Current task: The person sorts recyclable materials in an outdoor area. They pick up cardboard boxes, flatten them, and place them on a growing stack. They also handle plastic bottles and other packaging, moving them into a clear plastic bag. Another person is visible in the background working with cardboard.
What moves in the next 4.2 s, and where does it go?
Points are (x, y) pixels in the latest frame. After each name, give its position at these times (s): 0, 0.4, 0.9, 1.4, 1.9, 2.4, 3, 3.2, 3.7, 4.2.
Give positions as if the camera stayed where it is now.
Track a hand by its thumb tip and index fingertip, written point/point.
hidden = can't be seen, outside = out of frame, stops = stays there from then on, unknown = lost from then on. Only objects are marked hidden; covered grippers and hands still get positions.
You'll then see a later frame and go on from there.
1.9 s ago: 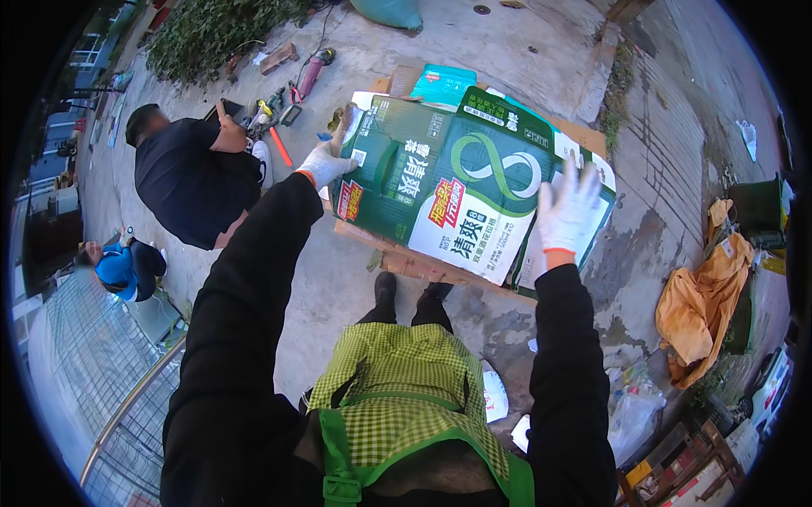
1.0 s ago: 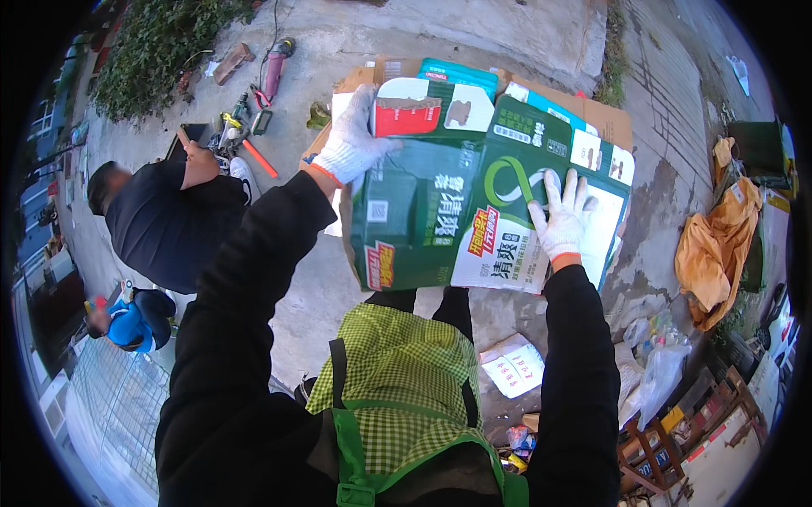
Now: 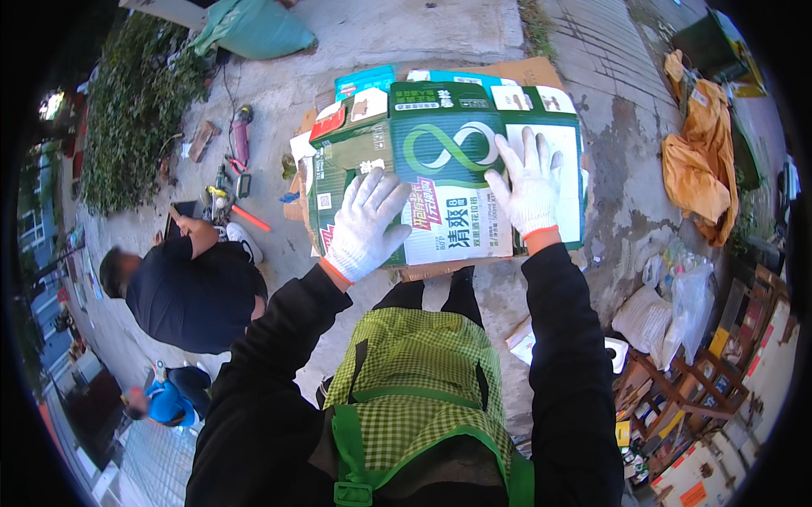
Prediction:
flattened green and white beer carton: (441, 175) (479, 180) stops
white cardboard box with red characters: (523, 340) (523, 340) (523, 340) (523, 340) (531, 337) (538, 352) (504, 332) stops
left hand: (401, 231)/(405, 189) (434, 304)/(453, 277) (506, 402)/(518, 388) (529, 341)/(537, 323) (533, 333)/(533, 316) (538, 377)/(536, 366) (486, 384)/(481, 367) (448, 331)/(440, 325) (459, 342)/(453, 335) (493, 364)/(490, 352)
right hand: (494, 176)/(502, 139) (510, 358)/(532, 338) (474, 421)/(471, 416) (479, 402)/(475, 397) (517, 358)/(510, 355) (533, 407)/(530, 397) (485, 429)/(488, 428) (450, 433)/(450, 429) (458, 436)/(460, 430) (492, 435)/(491, 428)

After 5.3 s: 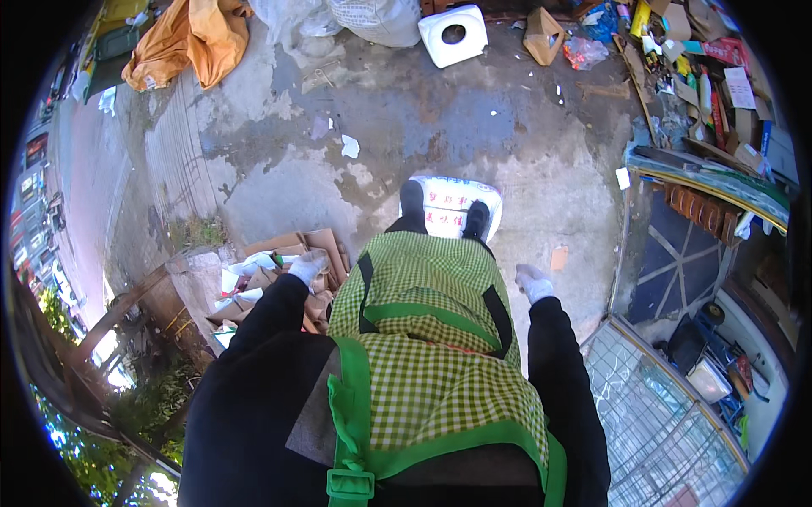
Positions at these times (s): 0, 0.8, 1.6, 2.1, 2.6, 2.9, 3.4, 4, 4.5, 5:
left hand: (323, 258)/(324, 255) (373, 234)/(373, 232) (330, 237)/(330, 238) (381, 235)/(378, 228) (327, 236)/(328, 234) (353, 242)/(352, 237) (355, 239)/(352, 239) (356, 233)/(354, 228) (355, 288)/(355, 281) (350, 286)/(350, 279)
right hand: (517, 274)/(516, 267) (555, 253)/(555, 248) (502, 322)/(503, 315) (562, 292)/(563, 284) (506, 300)/(500, 293) (536, 266)/(534, 264) (522, 278)/(521, 272) (510, 311)/(507, 307) (533, 321)/(531, 316) (519, 296)/(517, 290)

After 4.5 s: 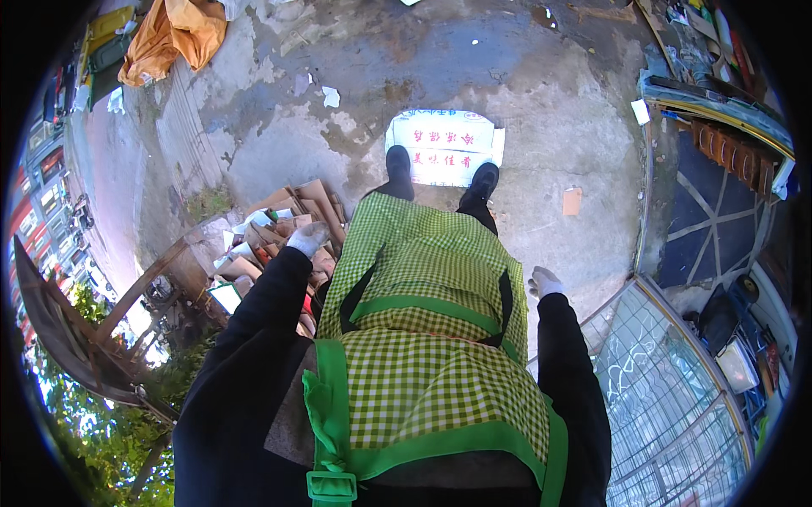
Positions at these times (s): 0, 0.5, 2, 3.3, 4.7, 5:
white cardboard box with red characters: (443, 148) (443, 148) (408, 162) (265, 313) hidden hidden
left hand: (325, 232)/(327, 225) (320, 229)/(323, 224) (378, 288)/(375, 268) (303, 321)/(313, 302) (458, 84)/(456, 91) outside
right hand: (533, 272)/(532, 266) (512, 240)/(512, 233) (479, 179)/(477, 156) (371, 228)/(372, 217) (636, 206)/(631, 203) (706, 130)/(701, 127)

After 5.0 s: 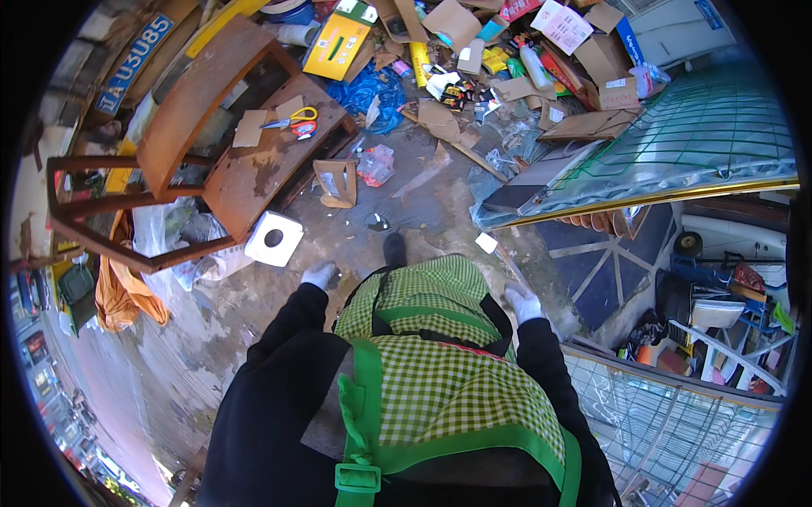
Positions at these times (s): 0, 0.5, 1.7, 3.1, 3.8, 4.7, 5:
long wooden slat: (459, 146) (459, 146) (538, 118) (494, 120) (537, 107) outside outside
left hand: (331, 266)/(333, 265) (339, 335)/(341, 336) (382, 353)/(385, 357) (388, 309)/(385, 316) (463, 121)/(454, 117) (386, 15)/(369, 16) (363, 14)/(348, 11)
right hand: (505, 294)/(504, 288) (504, 201)/(504, 204) (537, 121)/(534, 126) (492, 114)/(493, 120) (535, 107)/(532, 110) (531, 54)/(528, 59) (537, 84)/(533, 87)

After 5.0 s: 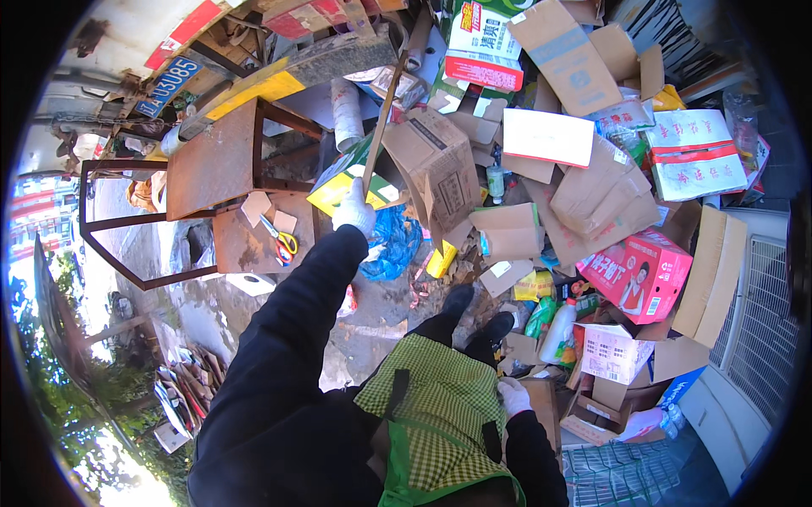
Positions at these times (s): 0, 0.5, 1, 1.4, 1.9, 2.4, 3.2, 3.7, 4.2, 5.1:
long wooden slat: (381, 129) (412, 94) (424, 103) hidden hidden hidden hidden hidden hidden hidden
plastic jug with red cap: (558, 332) (558, 332) (558, 332) (558, 332) (562, 322) (503, 322) (512, 348) (352, 390) (287, 444) (219, 459)
left hand: (363, 206)/(356, 184) (398, 158)/(392, 136) (411, 131)/(395, 117) (432, 300)/(429, 276) (456, 353)/(456, 344) (508, 336)/(498, 332) (508, 350)/(511, 338) (384, 382)/(385, 371) (311, 436)/(316, 431) (245, 460)/(248, 459)
right hand: (498, 384)/(498, 378) (507, 384)/(506, 379) (507, 374)/(505, 372) (540, 355)/(557, 355) (546, 335)/(570, 326) (499, 341)/(515, 320) (544, 363)/(527, 327) (539, 319)/(538, 297) (450, 342)/(455, 327) (263, 338)/(270, 330)

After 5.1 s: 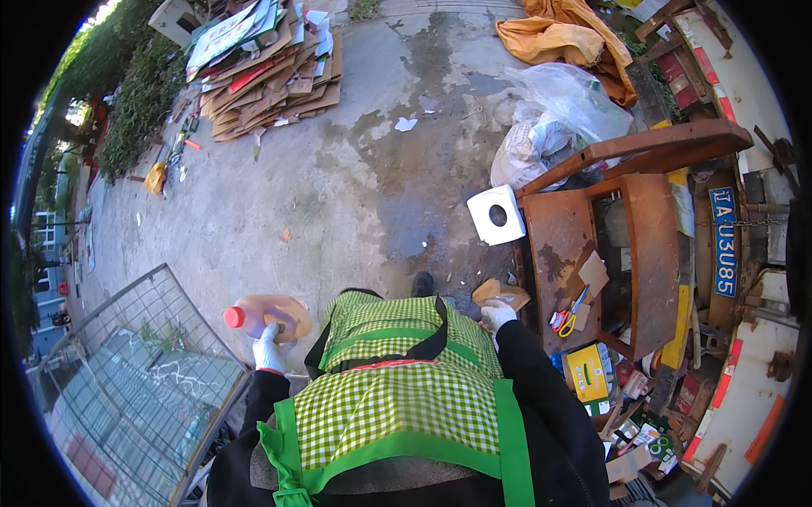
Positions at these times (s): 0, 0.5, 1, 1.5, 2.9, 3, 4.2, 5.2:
plastic jug with red cap: (270, 318) (322, 49) (528, 19) (584, 109) (639, 41) (639, 41) hidden hidden
large clear plastic bag: (574, 101) (574, 101) (574, 101) (574, 101) (610, 110) (608, 109) hidden hidden
left hand: (274, 325)/(275, 322) (331, 96)/(337, 97) (499, 50)/(503, 57) (534, 111)/(555, 109) (654, 49)/(643, 58) (653, 49)/(643, 61) (508, 111)/(504, 133) (420, 300)/(424, 297)
right hand: (482, 311)/(482, 305) (395, 131)/(409, 114) (508, 76)/(516, 79) (558, 147)/(563, 156) (581, 57)/(593, 70) (567, 50)/(583, 65) (383, 73)/(381, 75) (261, 240)/(262, 243)

